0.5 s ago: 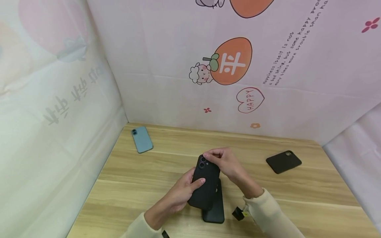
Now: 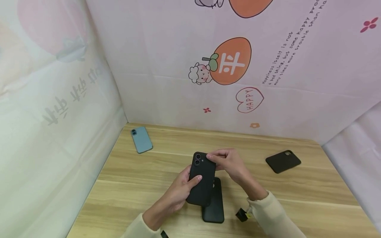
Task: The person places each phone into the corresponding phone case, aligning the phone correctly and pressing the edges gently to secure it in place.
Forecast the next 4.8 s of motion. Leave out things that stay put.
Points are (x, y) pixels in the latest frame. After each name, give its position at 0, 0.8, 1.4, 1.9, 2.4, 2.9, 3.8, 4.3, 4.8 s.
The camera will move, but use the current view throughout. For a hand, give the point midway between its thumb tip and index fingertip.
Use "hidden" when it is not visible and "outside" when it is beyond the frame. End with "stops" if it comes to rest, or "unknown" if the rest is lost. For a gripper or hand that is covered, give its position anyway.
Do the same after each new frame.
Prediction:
purple phone in black case: (201, 178) (200, 178) (203, 180) (202, 181) (201, 181) (195, 171) (197, 180) (202, 191) (198, 177)
left hand: (206, 170) (205, 170) (208, 171) (205, 173) (202, 171) (195, 163) (190, 161) (200, 178) (191, 167)
right hand: (210, 156) (211, 158) (213, 159) (214, 161) (211, 161) (206, 174) (210, 183) (214, 192) (213, 172)

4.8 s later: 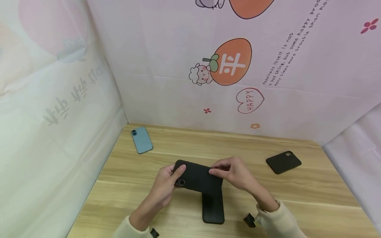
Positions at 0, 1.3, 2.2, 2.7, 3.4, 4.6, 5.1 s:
purple phone in black case: (198, 177) (196, 175) (193, 171) (191, 170) (191, 171) (193, 174) (196, 181)
left hand: (191, 168) (188, 165) (185, 163) (183, 162) (183, 163) (184, 164) (190, 170)
right hand: (213, 173) (218, 169) (216, 172) (213, 179) (212, 183) stops

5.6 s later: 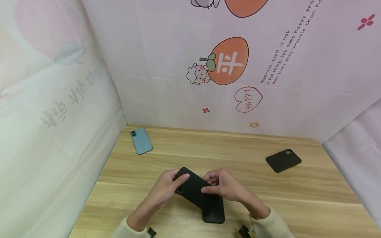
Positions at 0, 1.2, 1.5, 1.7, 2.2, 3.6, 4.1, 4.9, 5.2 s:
purple phone in black case: (197, 189) (187, 189) (186, 193) stops
left hand: (195, 177) (188, 184) (187, 188) (187, 189) (186, 189) (184, 183) (181, 171) (139, 146) (141, 150)
right hand: (204, 189) (197, 194) (197, 195) (196, 195) (196, 193) (195, 195) (215, 170) (290, 161) (287, 161)

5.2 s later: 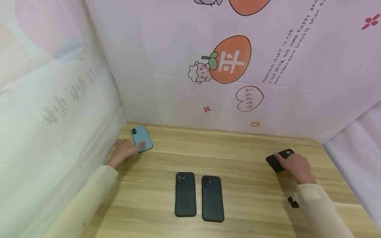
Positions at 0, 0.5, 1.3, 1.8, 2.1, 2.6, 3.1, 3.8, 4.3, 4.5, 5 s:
light blue phone: (142, 139) (142, 139) (140, 138) (141, 140) (141, 141) (141, 141) (142, 143) (146, 145) (150, 150) (153, 152) (166, 160)
black phone case: (282, 160) (281, 159) (283, 161) (285, 160) (284, 160) (284, 159) (284, 160) (278, 161) (272, 161) (268, 161) (255, 165)
left hand: (142, 148) (143, 139) (145, 142) (142, 142) (144, 143) (142, 138) (144, 140) (151, 142) (156, 147) (158, 148) (171, 155)
right hand: (288, 160) (285, 156) (286, 158) (287, 160) (288, 161) (289, 159) (289, 157) (284, 157) (276, 157) (271, 158) (257, 161)

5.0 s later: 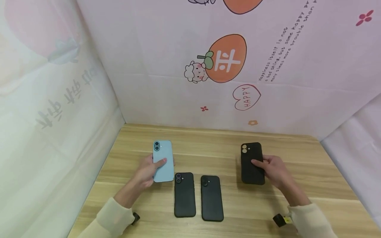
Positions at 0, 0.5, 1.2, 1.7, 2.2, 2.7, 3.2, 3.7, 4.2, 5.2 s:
light blue phone: (163, 161) (172, 168) (181, 174) (184, 174) (187, 176) (190, 177) (190, 177) (188, 176) (192, 182) (196, 189)
black phone case: (252, 163) (237, 167) (216, 171) (206, 170) (196, 172) (192, 174) (190, 175) (188, 175) (192, 182) (196, 189)
left hand: (169, 155) (179, 160) (187, 165) (189, 163) (192, 164) (192, 165) (192, 164) (190, 165) (196, 169) (201, 177)
right hand: (255, 160) (239, 163) (218, 166) (208, 165) (199, 168) (195, 170) (194, 170) (202, 167) (203, 157) (199, 163)

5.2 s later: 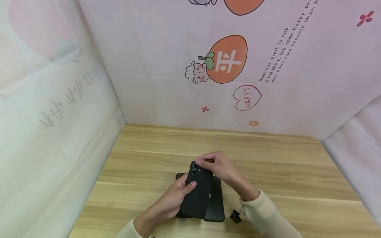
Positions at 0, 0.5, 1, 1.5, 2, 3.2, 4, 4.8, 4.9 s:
light blue phone: (196, 189) (194, 187) (193, 186) (193, 188) (194, 188) (196, 189) (191, 180) (197, 188) (197, 186)
black phone case: (196, 189) (194, 187) (193, 186) (193, 188) (194, 188) (196, 189) (191, 180) (197, 188) (197, 186)
left hand: (202, 177) (199, 175) (198, 175) (198, 176) (199, 176) (196, 177) (191, 170) (194, 177) (193, 175)
right hand: (199, 163) (203, 164) (205, 166) (205, 167) (206, 168) (205, 170) (203, 184) (208, 187) (207, 184)

